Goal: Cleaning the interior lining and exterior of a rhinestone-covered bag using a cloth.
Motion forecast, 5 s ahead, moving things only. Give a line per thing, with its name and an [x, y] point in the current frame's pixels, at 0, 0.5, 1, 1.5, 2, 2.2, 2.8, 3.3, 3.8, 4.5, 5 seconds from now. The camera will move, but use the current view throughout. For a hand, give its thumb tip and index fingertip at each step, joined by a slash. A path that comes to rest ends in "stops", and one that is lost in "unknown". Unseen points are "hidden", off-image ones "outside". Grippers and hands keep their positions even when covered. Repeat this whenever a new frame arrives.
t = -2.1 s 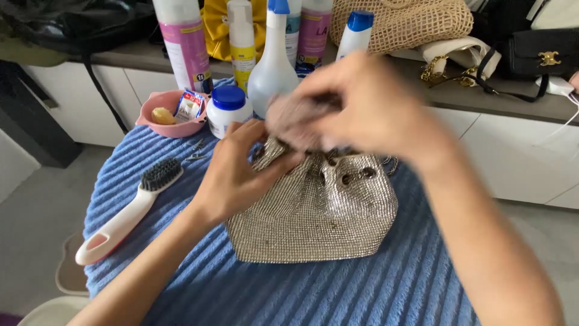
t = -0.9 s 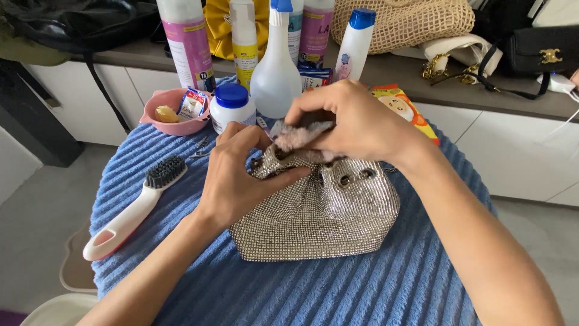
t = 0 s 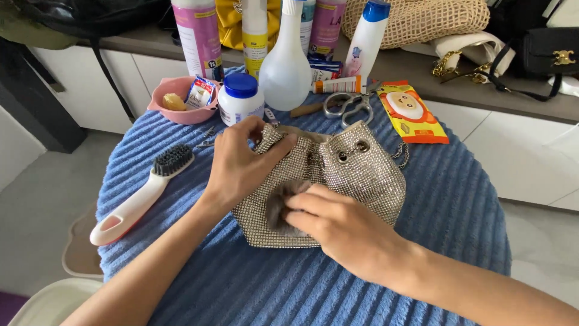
gray and pink cloth: [288, 206] [287, 135] [285, 153] [303, 237] [268, 133] [268, 121] [272, 214] [278, 145] [297, 220] [298, 197] [315, 157]
left hand: [294, 137]/[260, 148] [267, 144]/[261, 145] [276, 127]/[254, 152] [282, 118]/[257, 153] [260, 109]/[241, 148] [287, 129]/[260, 149] [288, 130]/[256, 152] [275, 143]/[264, 143] [288, 135]/[266, 139] [304, 160]/[299, 150] [316, 151]/[305, 150]
right hand: [307, 226]/[283, 215] [325, 178]/[287, 144] [309, 182]/[273, 168] [347, 233]/[298, 246] [289, 166]/[255, 138] [292, 164]/[268, 122] [326, 237]/[260, 213] [312, 198]/[285, 146] [320, 249]/[281, 219] [300, 221]/[304, 195] [314, 187]/[309, 166]

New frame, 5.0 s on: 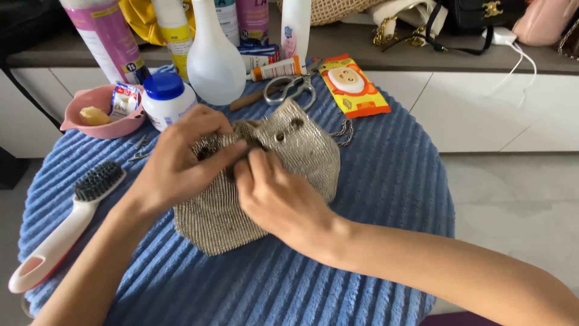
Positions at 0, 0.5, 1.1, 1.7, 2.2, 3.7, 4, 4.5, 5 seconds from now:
gray and pink cloth: [251, 150] [278, 220] [236, 147] [271, 219] [246, 149] [339, 147] [260, 190] [298, 208] [335, 196]
left hand: [243, 146]/[234, 146] [240, 138]/[240, 129] [220, 149]/[240, 132] [238, 141]/[234, 134] [236, 140]/[232, 140] [260, 152]/[257, 124] [269, 148]/[262, 133] [272, 141]/[251, 143] [270, 145]/[253, 146]
right hand: [256, 181]/[245, 161] [305, 238]/[291, 236] [246, 165]/[243, 165] [300, 224]/[266, 223] [257, 176]/[247, 161] [354, 143]/[341, 133] [291, 212]/[263, 194] [322, 211]/[285, 207] [331, 213]/[320, 195]

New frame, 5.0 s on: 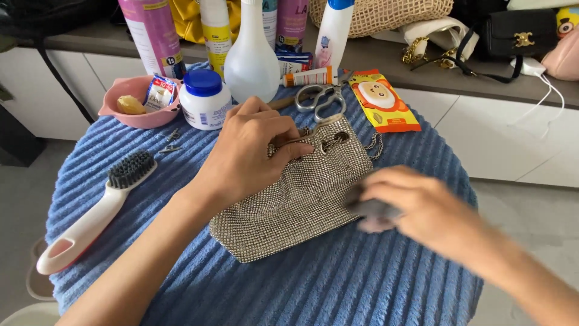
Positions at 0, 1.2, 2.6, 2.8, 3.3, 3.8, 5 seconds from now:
gray and pink cloth: [369, 210] [302, 171] [353, 139] [321, 152] [417, 166] [364, 167] [289, 239]
left hand: [309, 152]/[291, 150] [307, 144]/[267, 164] [308, 167]/[328, 143] [300, 167]/[315, 164] [301, 159]/[313, 130] [302, 154]/[316, 132] [297, 153]/[309, 130]
right hand: [363, 227]/[353, 207] [317, 182]/[304, 174] [379, 154]/[353, 128] [340, 171]/[321, 154] [460, 182]/[426, 142] [375, 171]/[380, 185] [334, 238]/[293, 254]

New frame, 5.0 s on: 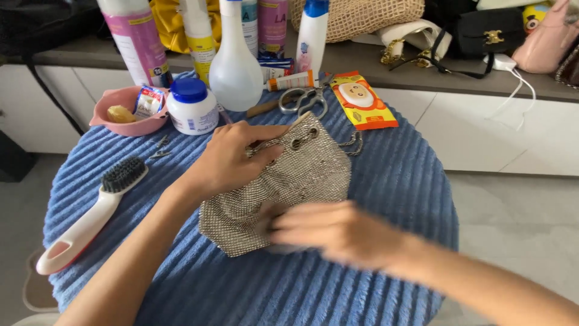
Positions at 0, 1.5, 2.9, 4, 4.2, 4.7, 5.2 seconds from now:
silver rhinestone bag: [278, 186] [279, 186] [259, 186] [279, 185] [275, 187] stops
gray and pink cloth: [274, 228] [319, 220] hidden [241, 240] [289, 218] [303, 206] [326, 212]
left hand: [278, 149]/[290, 128] [281, 151]/[292, 128] [144, 77]/[257, 95] [280, 156]/[270, 159] [276, 164]/[269, 160] [275, 162]/[274, 144] [291, 138]/[262, 150]
right hand: [317, 226]/[277, 241] [339, 213]/[299, 234] [212, 201]/[193, 206] [264, 235]/[223, 232] [313, 217]/[270, 216] [337, 199]/[296, 205] [325, 220]/[299, 207]

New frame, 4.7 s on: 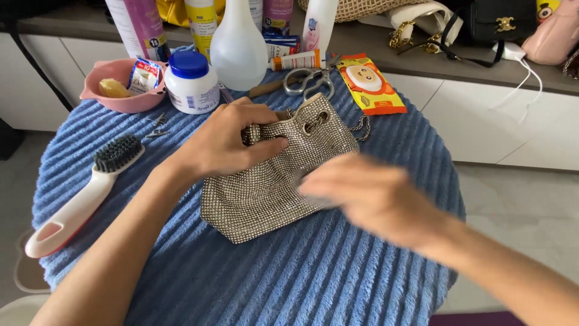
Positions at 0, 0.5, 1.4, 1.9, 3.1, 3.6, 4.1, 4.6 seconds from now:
silver rhinestone bag: [282, 172] [282, 167] [275, 163] [275, 163] [276, 165] [276, 167] stops
gray and pink cloth: [314, 192] [336, 199] [309, 205] [286, 202] [244, 229] [370, 188] [352, 167] [393, 141]
left hand: [284, 145]/[282, 127] [302, 120]/[271, 132] [292, 116]/[273, 138] [289, 115]/[277, 134] [286, 114]/[269, 134] [289, 118]/[281, 138] [291, 118]/[274, 138] [289, 116]/[282, 135]
right hand: [349, 186]/[306, 191] [333, 207]/[309, 193] [307, 202]/[286, 214] [294, 202]/[261, 206] [237, 236]/[214, 214] [367, 197]/[347, 186] [341, 171]/[331, 148] [375, 133]/[376, 112]

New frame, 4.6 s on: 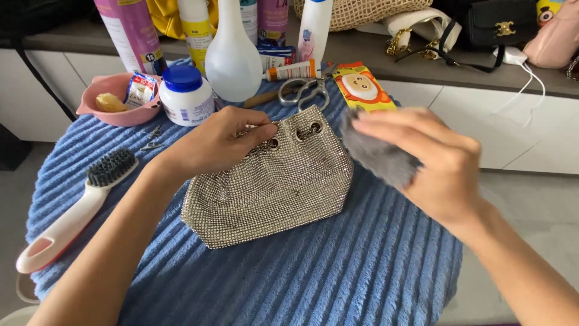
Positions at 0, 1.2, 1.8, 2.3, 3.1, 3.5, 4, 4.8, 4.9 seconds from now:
silver rhinestone bag: [270, 181] [267, 180] [267, 180] [269, 179] [263, 176] [253, 181] [260, 183] stops
gray and pink cloth: [378, 154] [225, 246] [352, 221] [242, 228] [211, 253] [300, 196] [279, 229] [285, 153] [298, 149]
left hand: [276, 129]/[271, 147] [273, 127]/[252, 145] [274, 129]/[268, 144] [268, 127]/[271, 139] [262, 130]/[261, 147] [229, 84]/[271, 130] [235, 89]/[272, 135] [268, 157]/[276, 143] [269, 167]/[265, 119]
right hand: [361, 146]/[360, 125] [235, 246]/[191, 218] [347, 232]/[335, 223] [240, 234]/[241, 227] [200, 246]/[191, 232] [306, 212]/[275, 176] [302, 224]/[260, 204] [299, 146]/[268, 145] [311, 143]/[277, 138]

